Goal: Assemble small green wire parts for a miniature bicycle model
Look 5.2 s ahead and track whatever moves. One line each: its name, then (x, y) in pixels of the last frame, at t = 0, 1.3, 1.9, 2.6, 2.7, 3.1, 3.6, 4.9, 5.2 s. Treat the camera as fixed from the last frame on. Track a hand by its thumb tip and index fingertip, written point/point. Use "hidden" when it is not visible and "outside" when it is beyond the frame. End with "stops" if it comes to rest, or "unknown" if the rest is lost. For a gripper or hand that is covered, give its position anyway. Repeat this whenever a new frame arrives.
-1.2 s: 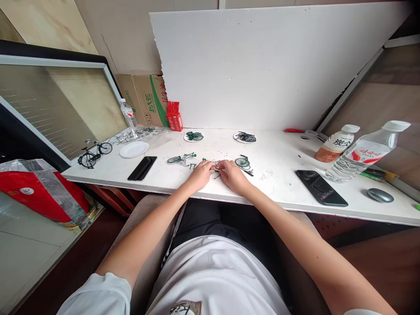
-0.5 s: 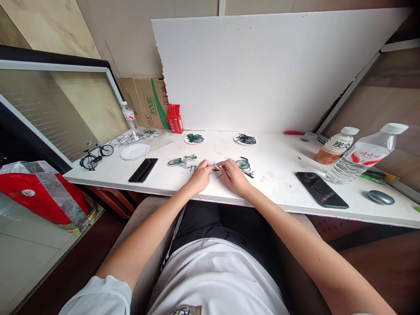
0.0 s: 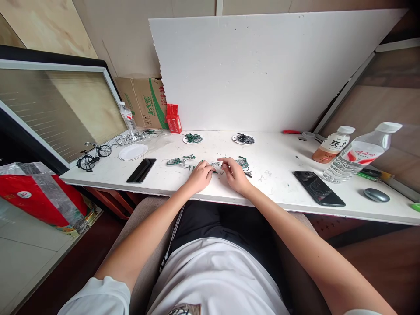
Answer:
left hand: (211, 171)/(216, 172) (211, 164)/(211, 166) (210, 164)/(214, 164) (216, 170)/(216, 174) (216, 168)/(216, 173) (220, 168)/(218, 176) stops
right hand: (224, 165)/(218, 161) (221, 173)/(217, 178) (219, 175)/(218, 181) (222, 163)/(221, 166) (220, 164)/(220, 167) (219, 165)/(219, 168) stops

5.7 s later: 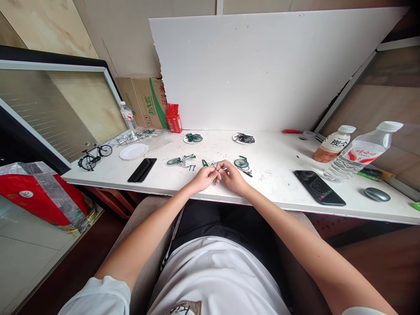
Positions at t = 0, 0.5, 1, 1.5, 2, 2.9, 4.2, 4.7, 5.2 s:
tiny thin wire bicycle part: (218, 170) (219, 170) (202, 162) (203, 162) (204, 163) (203, 161) (218, 164) stops
left hand: (221, 171)/(218, 180) (222, 172)/(219, 179) (205, 157)/(205, 164) (204, 159)/(205, 165) (207, 159)/(207, 165) (207, 160)/(206, 163) (215, 165)/(215, 164) stops
right hand: (218, 169)/(217, 171) (219, 171)/(219, 170) (214, 174)/(211, 172) (212, 169)/(212, 172) (224, 167)/(217, 168) (213, 171)/(212, 174) (224, 160)/(221, 162) stops

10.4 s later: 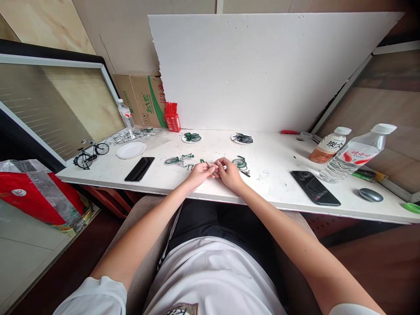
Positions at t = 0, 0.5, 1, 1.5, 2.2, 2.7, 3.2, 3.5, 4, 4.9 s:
right hand: (217, 162)/(216, 166) (217, 162)/(216, 166) (217, 162)/(215, 167) (217, 161)/(216, 165) (218, 159)/(216, 163) (220, 159)/(217, 163) (216, 162)/(215, 165) (217, 162)/(216, 167) (218, 162)/(217, 158) (242, 172)/(243, 173)

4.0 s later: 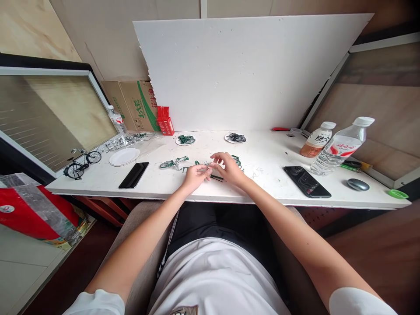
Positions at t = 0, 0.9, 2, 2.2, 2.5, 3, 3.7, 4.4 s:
green miniature bicycle wheel and frame assembly: (236, 162) (233, 161) (220, 165) stops
right hand: (213, 163)/(212, 159) (238, 171)/(238, 172) (221, 162)/(218, 165) stops

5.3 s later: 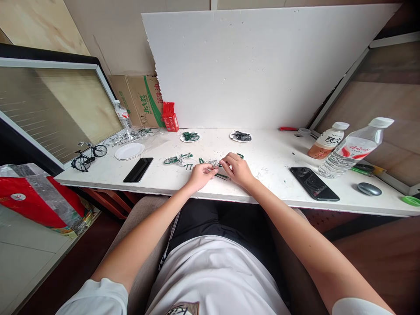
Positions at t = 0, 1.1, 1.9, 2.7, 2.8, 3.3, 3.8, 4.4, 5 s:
left hand: (219, 170)/(217, 171) (223, 173)/(218, 176) (223, 174)/(218, 177) (221, 174)/(217, 177) (221, 174)/(217, 177) (220, 174)/(217, 178) (221, 175)/(217, 179) stops

